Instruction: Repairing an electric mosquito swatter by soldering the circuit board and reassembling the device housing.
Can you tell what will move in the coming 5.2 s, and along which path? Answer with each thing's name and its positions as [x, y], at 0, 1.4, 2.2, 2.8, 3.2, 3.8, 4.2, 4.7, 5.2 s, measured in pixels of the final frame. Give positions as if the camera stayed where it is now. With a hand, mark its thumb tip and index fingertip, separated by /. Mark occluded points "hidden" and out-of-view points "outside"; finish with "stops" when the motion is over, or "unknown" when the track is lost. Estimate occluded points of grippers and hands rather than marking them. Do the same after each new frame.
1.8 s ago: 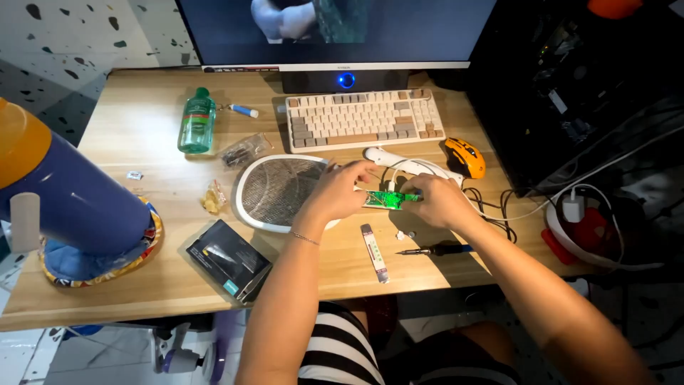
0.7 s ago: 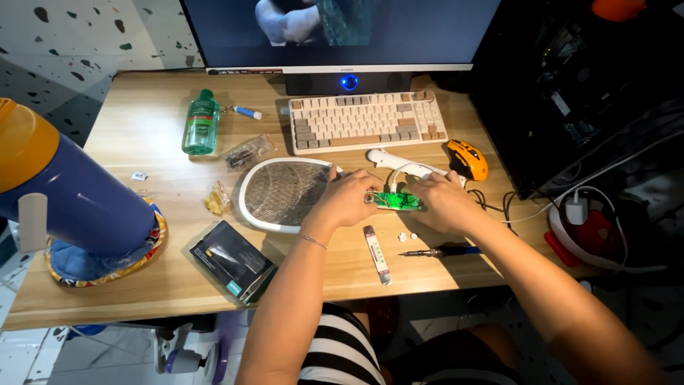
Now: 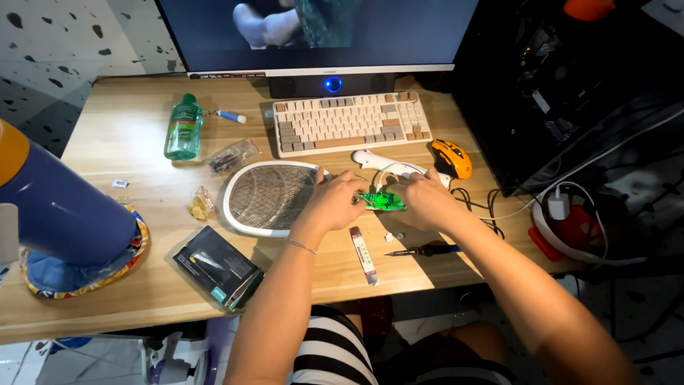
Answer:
soldering iron with blue handle: [430, 250] [430, 250] [430, 250] [430, 250] [430, 250] [436, 250] [441, 234] [433, 254] [437, 255]
white charging cable: [482, 218] [482, 218] [482, 218] [482, 218] [482, 218] [482, 218] [482, 218] [482, 218] [502, 218]
right hand: [393, 218]/[392, 189] [393, 206]/[394, 185] [392, 209]/[395, 195] [394, 207]/[390, 188] [446, 215]/[432, 203] [443, 260]/[439, 243] [450, 245]/[454, 232] [443, 262]/[442, 247] [404, 182]/[392, 174]

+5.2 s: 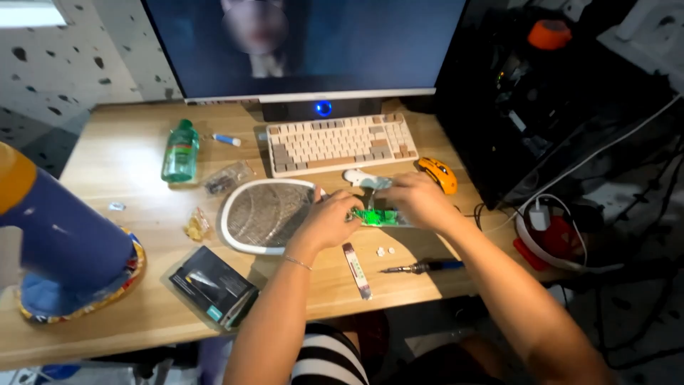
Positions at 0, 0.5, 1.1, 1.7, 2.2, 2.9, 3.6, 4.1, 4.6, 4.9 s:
white charging cable: [483, 230] [494, 226] [499, 225] [500, 223] [465, 247] [481, 245] stops
left hand: [360, 221]/[360, 210] [359, 222]/[362, 211] [359, 225]/[363, 214] [359, 227]/[362, 215] [355, 229]/[360, 211] [357, 227]/[357, 211] [312, 179]/[317, 170] [355, 222]/[360, 202] [342, 218]/[342, 203] [337, 207]/[341, 207]
right hand: [392, 199]/[381, 192] [385, 203]/[369, 202] [386, 203]/[368, 202] [391, 197]/[376, 197] [413, 193]/[406, 179] [383, 230]/[383, 214] [384, 231]/[383, 212] [383, 233]/[383, 214] stops

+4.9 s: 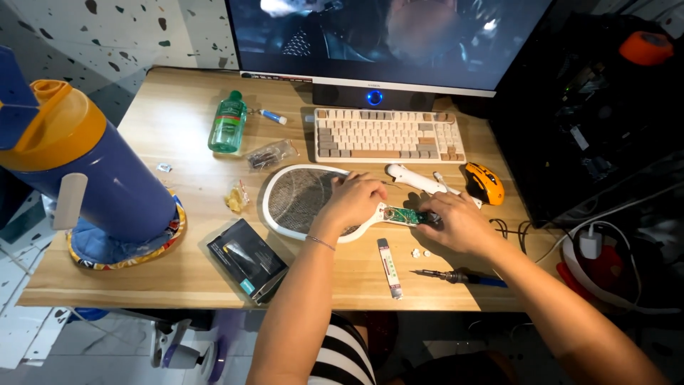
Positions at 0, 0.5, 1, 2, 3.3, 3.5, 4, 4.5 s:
white charging cable: [537, 261] [537, 261] [537, 261] [537, 261] [543, 261] [545, 262] [558, 261] [510, 267]
left hand: [378, 198]/[382, 198] [371, 223]/[383, 197] [377, 224]/[385, 197] [376, 215]/[387, 197] [401, 212]/[397, 191] [417, 213]/[415, 195] [412, 219]/[412, 206] [411, 216]/[410, 206]
right hand: [419, 232]/[423, 211] [397, 217]/[400, 211] [395, 216]/[398, 208] [422, 223]/[421, 204] [459, 217]/[464, 204] [469, 231]/[471, 216] [476, 214]/[474, 205] [451, 212]/[446, 203]

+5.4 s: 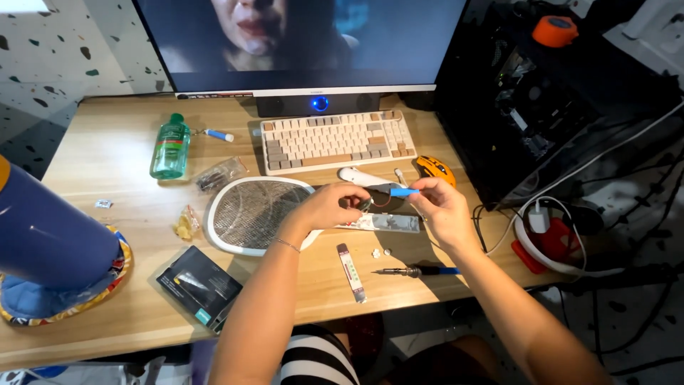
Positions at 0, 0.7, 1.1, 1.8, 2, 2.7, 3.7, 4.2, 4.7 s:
green circuit board: [362, 204] [362, 209] [363, 210] [362, 210] [360, 212] [361, 213] [365, 215] stops
blue cylindrical battery: [403, 192] [391, 211] [392, 213] [395, 215] [395, 215] [395, 201] [389, 204] stops
white charging cable: [487, 252] [487, 252] [487, 252] [456, 255] stops
left hand: [357, 216]/[364, 199] [358, 221]/[364, 203] [362, 222]/[365, 207] [360, 221]/[364, 209] [359, 224]/[362, 210] [360, 227]/[362, 210] [376, 207]/[381, 200] stops
right hand: [412, 196]/[413, 189] [392, 195]/[389, 196] [381, 210]/[376, 198] [396, 202]/[388, 197] [402, 213]/[396, 208] [408, 208]/[405, 200] [407, 202]/[399, 201] [402, 203]/[396, 202] [402, 213]/[397, 200]

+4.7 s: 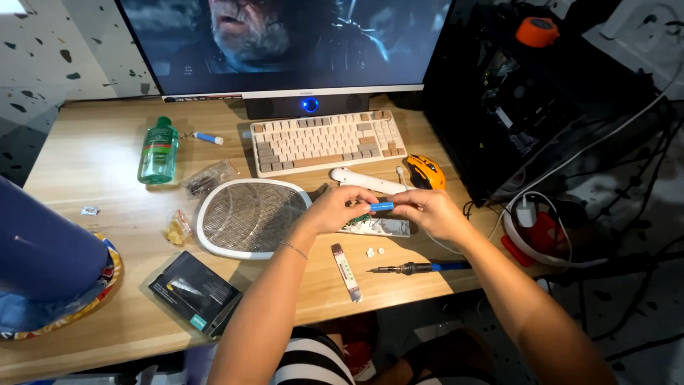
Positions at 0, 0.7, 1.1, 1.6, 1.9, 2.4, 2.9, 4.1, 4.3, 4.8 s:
blue cylindrical battery: [382, 206] [380, 213] [387, 224] [384, 225] [381, 226] [378, 227] hidden [390, 228] stops
left hand: [369, 209]/[374, 204] [368, 213]/[372, 199] [336, 236]/[340, 209] [338, 234]/[344, 216] [339, 236]/[348, 207] [329, 238]/[340, 210] [327, 238]/[340, 213] [329, 231]/[338, 208] stops
right hand: [395, 213]/[390, 200] [389, 222]/[389, 211] [397, 228]/[395, 220] [363, 229]/[361, 209] [364, 230]/[361, 206] [360, 237]/[358, 211] [351, 234]/[354, 214] [364, 220]/[362, 217] stops

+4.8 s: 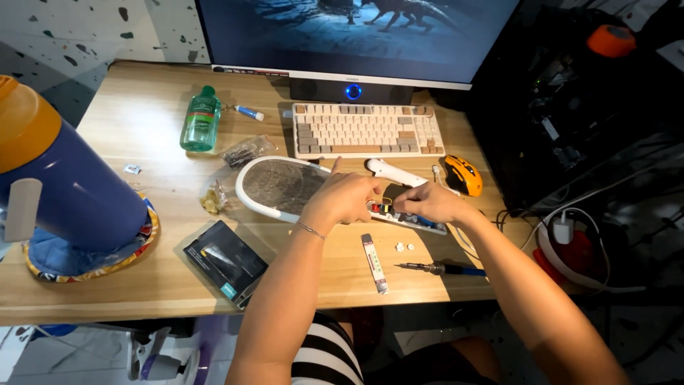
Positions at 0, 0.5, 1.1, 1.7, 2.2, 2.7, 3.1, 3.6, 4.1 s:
right hand: [398, 207]/[396, 207] [401, 205]/[396, 205] [398, 208]/[395, 206] [403, 210]/[396, 205] [408, 218]/[395, 206] [404, 219]/[395, 207] stops

